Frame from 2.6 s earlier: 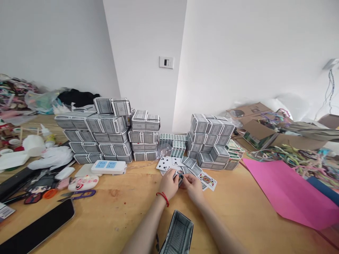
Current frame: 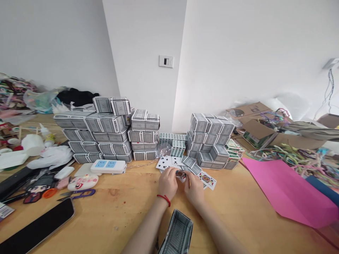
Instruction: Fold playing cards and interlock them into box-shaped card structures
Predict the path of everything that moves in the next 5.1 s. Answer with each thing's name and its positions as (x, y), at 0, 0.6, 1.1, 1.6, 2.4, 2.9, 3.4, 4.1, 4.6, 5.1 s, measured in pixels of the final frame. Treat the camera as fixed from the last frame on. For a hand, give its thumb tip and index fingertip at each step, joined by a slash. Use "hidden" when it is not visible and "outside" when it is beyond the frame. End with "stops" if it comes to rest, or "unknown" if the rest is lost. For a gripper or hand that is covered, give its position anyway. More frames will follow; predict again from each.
folded face playing card: (181, 176) (181, 182) (179, 183) (182, 185) (184, 185) (186, 186) (186, 186) (186, 186) (184, 179) (181, 181)
left hand: (174, 175)/(180, 171) (182, 174)/(182, 175) (179, 175)/(179, 177) (182, 178)/(182, 179) (182, 177)/(181, 178) (184, 179)/(185, 179) (184, 178)/(183, 181) (183, 175)/(181, 179) (179, 171)/(176, 179) (179, 173)/(178, 178)
right hand: (187, 178)/(182, 173) (186, 176)/(185, 177) (185, 179)/(186, 180) (186, 179)/(186, 180) (188, 178)/(190, 179) (187, 176)/(189, 179) (185, 176)/(188, 179) (187, 174)/(188, 179) (186, 173)/(185, 177) (183, 177)/(183, 181)

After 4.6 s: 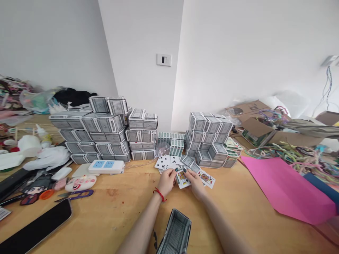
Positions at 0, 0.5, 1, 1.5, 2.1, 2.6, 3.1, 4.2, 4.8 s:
left hand: (178, 170)/(175, 179) (177, 172)/(176, 177) (176, 171)/(176, 171) (175, 171)/(174, 170) (181, 177)/(179, 173) (176, 172)/(175, 176) (177, 172)/(176, 175) (175, 173)/(177, 170) (177, 173)/(178, 172)
right hand: (184, 172)/(184, 176) (181, 176)/(181, 180) (184, 172)/(183, 173) (179, 178)/(180, 179) (187, 170)/(187, 176) (182, 174)/(183, 178) (184, 173)/(184, 179) (184, 174)/(184, 178) (186, 176)/(185, 175)

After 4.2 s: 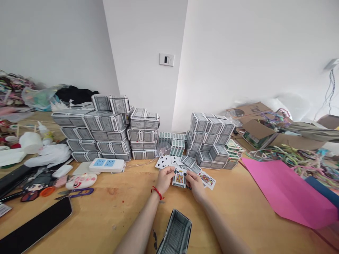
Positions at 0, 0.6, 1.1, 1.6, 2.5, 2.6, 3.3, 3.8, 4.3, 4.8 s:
left hand: (176, 174)/(177, 171) (177, 174)/(179, 173) (175, 175)/(176, 175) (177, 177)/(176, 175) (177, 175)/(178, 173) (176, 175)/(178, 174) (176, 174)/(178, 176) (175, 175)/(178, 178) (177, 173)/(179, 169) (178, 172)/(179, 172)

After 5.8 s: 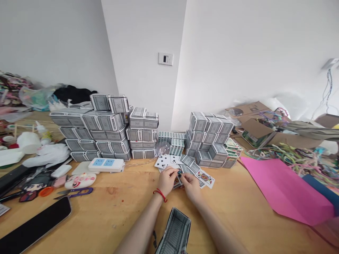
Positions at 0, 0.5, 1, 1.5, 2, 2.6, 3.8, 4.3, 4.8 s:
left hand: (177, 172)/(181, 173) (178, 174)/(181, 178) (177, 173)/(179, 176) (175, 172)/(178, 175) (175, 171)/(176, 174) (173, 170)/(175, 173) (172, 169)/(174, 172) (177, 172)/(177, 173) (179, 174)/(179, 175)

